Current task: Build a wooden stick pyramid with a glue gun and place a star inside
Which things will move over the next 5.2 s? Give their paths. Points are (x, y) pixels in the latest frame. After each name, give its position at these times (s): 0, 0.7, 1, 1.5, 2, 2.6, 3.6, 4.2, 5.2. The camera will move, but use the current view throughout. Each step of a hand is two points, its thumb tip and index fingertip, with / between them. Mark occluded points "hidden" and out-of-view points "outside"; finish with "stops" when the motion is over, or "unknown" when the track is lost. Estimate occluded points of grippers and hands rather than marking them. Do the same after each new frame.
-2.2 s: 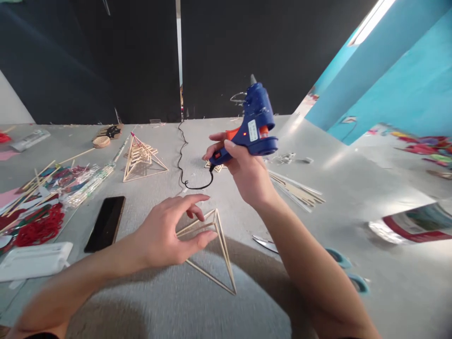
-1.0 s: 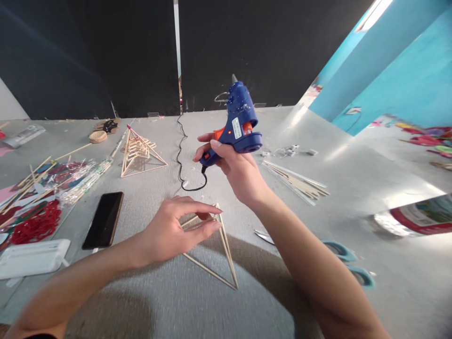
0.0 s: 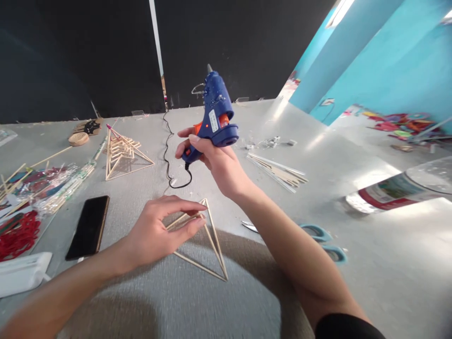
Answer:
blue hot glue gun: (214, 114) (215, 114) (215, 114) (216, 114) (216, 115) (214, 115) (212, 116) (212, 117) (223, 112)

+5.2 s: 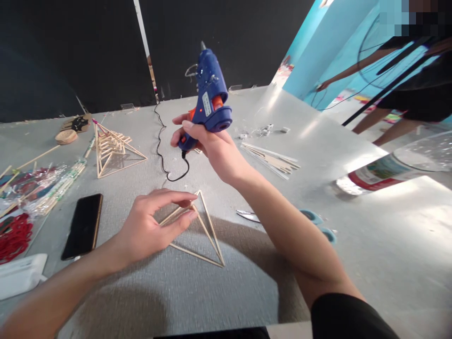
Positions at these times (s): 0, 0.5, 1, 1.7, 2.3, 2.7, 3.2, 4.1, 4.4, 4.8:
blue hot glue gun: (208, 96) (169, 165) (163, 181) stops
right hand: (181, 124)/(176, 128) (181, 163)/(178, 159) (187, 169)/(178, 164) (204, 194)/(202, 196) (205, 193)/(203, 196) (207, 195)/(203, 196) (204, 194)/(203, 195) (207, 192)/(199, 189) (216, 188)/(208, 184) (216, 186)/(204, 182)

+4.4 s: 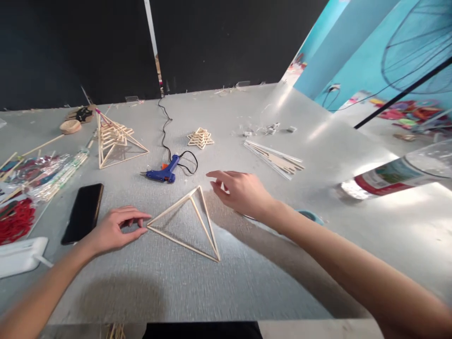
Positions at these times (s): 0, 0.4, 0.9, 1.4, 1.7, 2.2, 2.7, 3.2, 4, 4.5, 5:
left hand: (146, 227)/(151, 220) (144, 213)/(153, 213) (182, 193)/(190, 222) (186, 194)/(188, 217) (186, 195)/(187, 214) (187, 197)/(187, 213) (183, 216)/(186, 216) (185, 212)/(188, 213) (184, 213)/(192, 206) stops
right hand: (214, 183)/(206, 179) (213, 179)/(201, 175) (190, 203)/(174, 186) (186, 209)/(176, 202) (185, 208)/(179, 204) (186, 209)/(182, 205) (186, 209)/(180, 202) (188, 208)/(182, 203) (203, 188)/(197, 181) stops

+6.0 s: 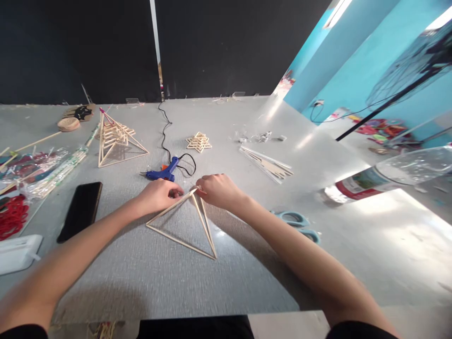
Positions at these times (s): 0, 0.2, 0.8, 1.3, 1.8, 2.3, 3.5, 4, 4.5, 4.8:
blue hot glue gun: (164, 172) (164, 172) (164, 172) (164, 172) (164, 172) (164, 172) (161, 178) (181, 116) outside (234, 98)
left hand: (183, 199)/(183, 198) (182, 200)/(183, 199) (182, 200)/(182, 200) (182, 200)/(183, 199) (182, 196)/(183, 196) (182, 200)/(186, 203) (130, 189)/(126, 194) (134, 246)/(137, 240) (132, 200)/(133, 218) (130, 201)/(139, 204)
right hand: (199, 189)/(202, 190) (199, 189)/(202, 191) (202, 190)/(202, 193) (201, 190)/(202, 192) (212, 176)/(205, 177) (197, 199)/(186, 195) (171, 172)/(159, 172) (173, 131)/(172, 125) outside/(257, 14) (211, 119)/(226, 95)

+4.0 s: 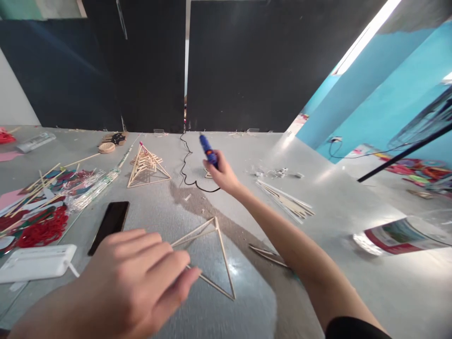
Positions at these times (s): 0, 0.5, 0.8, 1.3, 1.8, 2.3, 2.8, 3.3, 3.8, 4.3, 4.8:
blue hot glue gun: (209, 152) (333, 80) (272, 150) (262, 186) (252, 195) stops
left hand: (183, 268)/(184, 263) (181, 227)/(180, 242) (171, 225)/(178, 229) (193, 209)/(203, 207) (208, 227)/(217, 214) (213, 236)/(222, 215) (213, 237)/(222, 215) (213, 237)/(222, 215) (211, 237)/(219, 213) (211, 237)/(218, 211) (209, 235)/(217, 210)
right hand: (202, 165)/(201, 159) (306, 101)/(281, 100) (242, 165)/(254, 147) (250, 197)/(249, 182) (247, 202)/(251, 195) (248, 202)/(251, 197) (249, 199)/(252, 197) (247, 201)/(253, 198) stops

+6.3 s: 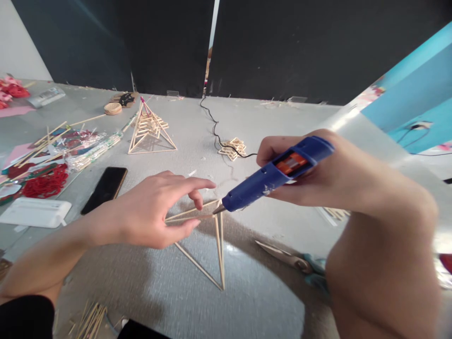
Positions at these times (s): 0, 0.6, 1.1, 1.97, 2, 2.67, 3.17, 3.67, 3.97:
blue hot glue gun: (273, 174) (275, 173) (290, 170) (280, 175) (280, 175) (307, 140) (218, 165) stops
left hand: (195, 218)/(214, 189) (193, 218)/(214, 188) (194, 216)/(216, 192) (195, 218)/(218, 193) (195, 218)/(219, 193) (194, 219)/(219, 194) (193, 222)/(204, 207) (198, 222)/(205, 221) (198, 223)/(204, 223)
right hand: (256, 185)/(273, 180) (256, 186)/(276, 180) (268, 181)/(281, 177) (262, 182)/(280, 182) (262, 182)/(280, 182) (281, 154)/(293, 144) (234, 165)/(223, 157) (234, 215)/(220, 192) (221, 206)/(213, 200)

